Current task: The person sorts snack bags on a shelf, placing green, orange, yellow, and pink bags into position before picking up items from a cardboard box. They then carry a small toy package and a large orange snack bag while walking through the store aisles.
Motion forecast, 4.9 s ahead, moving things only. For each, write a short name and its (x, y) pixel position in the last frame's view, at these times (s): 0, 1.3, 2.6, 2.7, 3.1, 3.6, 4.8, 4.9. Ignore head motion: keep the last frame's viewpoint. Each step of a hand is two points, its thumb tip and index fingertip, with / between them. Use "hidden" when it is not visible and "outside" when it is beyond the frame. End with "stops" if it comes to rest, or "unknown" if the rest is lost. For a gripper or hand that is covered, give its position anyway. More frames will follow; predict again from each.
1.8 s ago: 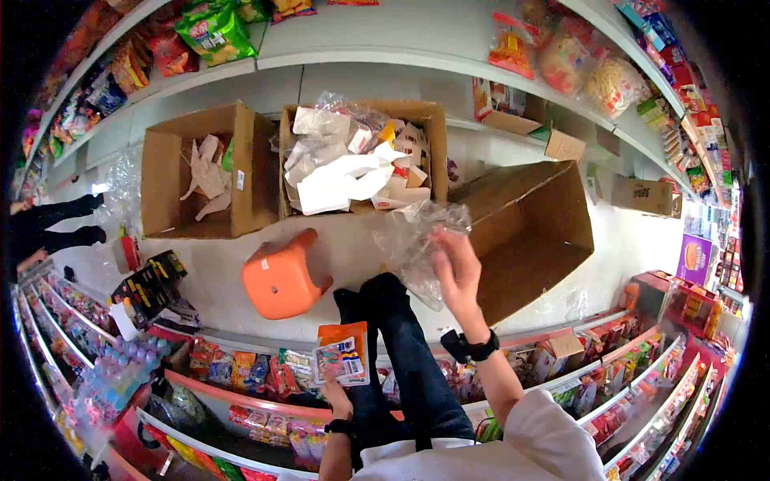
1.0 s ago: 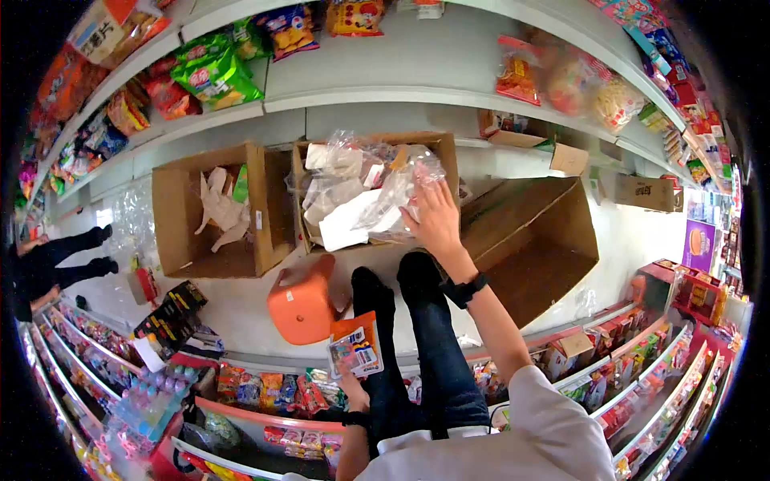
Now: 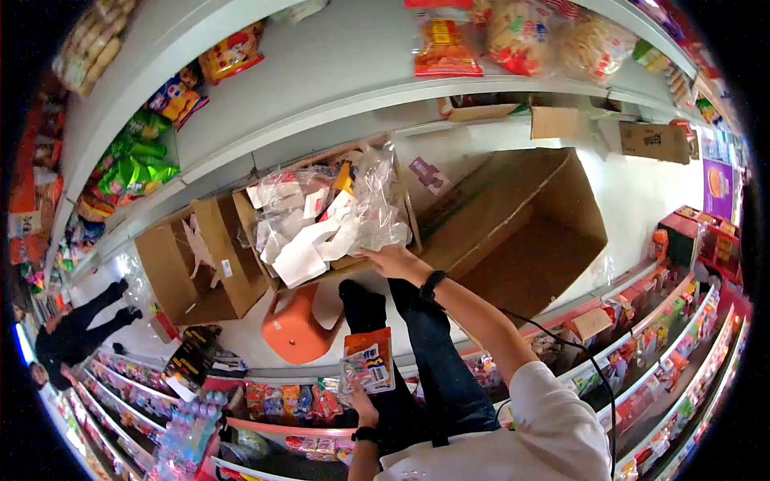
orange snack bag with small toy package: (368, 362) (372, 356) (365, 323) (369, 326) (395, 335) (394, 372) (278, 435) (267, 434)
large empty cardboard box with green tape: (515, 231) (561, 252) (555, 255) stops
purple cardboard label: (430, 177) (430, 177) (431, 165) (435, 169) (443, 176) (381, 217) hidden hidden
left hand: (352, 379)/(354, 380) (358, 370)/(357, 370) (365, 339)/(359, 343) (368, 343)/(363, 348) (390, 358)/(389, 359) (385, 388)/(391, 385) (272, 445)/(278, 440) (264, 443)/(269, 438)
right hand: (376, 265)/(365, 248) (489, 280)/(497, 277) (435, 182)/(444, 184) (438, 186)/(447, 186) (440, 209)/(441, 202) (384, 260)/(397, 251) (299, 349)/(309, 347) (280, 345)/(288, 342)

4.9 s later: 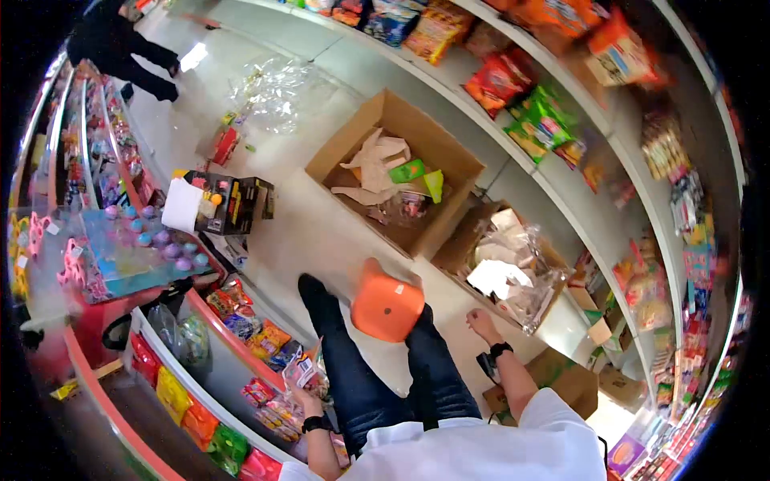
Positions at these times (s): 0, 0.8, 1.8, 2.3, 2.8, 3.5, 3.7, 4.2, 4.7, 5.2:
orange snack bag with small toy package: (304, 372) (192, 227) (232, 145) (211, 116) (189, 87) (217, 114) (222, 107) (217, 91) (175, 91) (142, 96)
large clear plastic bag: (277, 95) (277, 95) (277, 95) (254, 83) (289, 60) (388, 144) (394, 134) (374, 155) hidden hidden
left hand: (284, 377)/(300, 377) (176, 229)/(186, 231) (213, 147)/(219, 157) (193, 119)/(200, 127) (173, 90)/(180, 97) (197, 114)/(201, 123) (205, 105)/(208, 113) (199, 94)/(205, 101) (162, 99)/(169, 99) (131, 103)/(138, 101)
right hand: (467, 315)/(468, 318) (291, 174)/(301, 169) (263, 91)/(271, 71) (257, 84)/(262, 81) (297, 48)/(299, 44) (373, 143)/(378, 143) (375, 127)/(380, 125) (350, 165)/(355, 167) (319, 99)/(319, 107) (267, 47)/(272, 49)

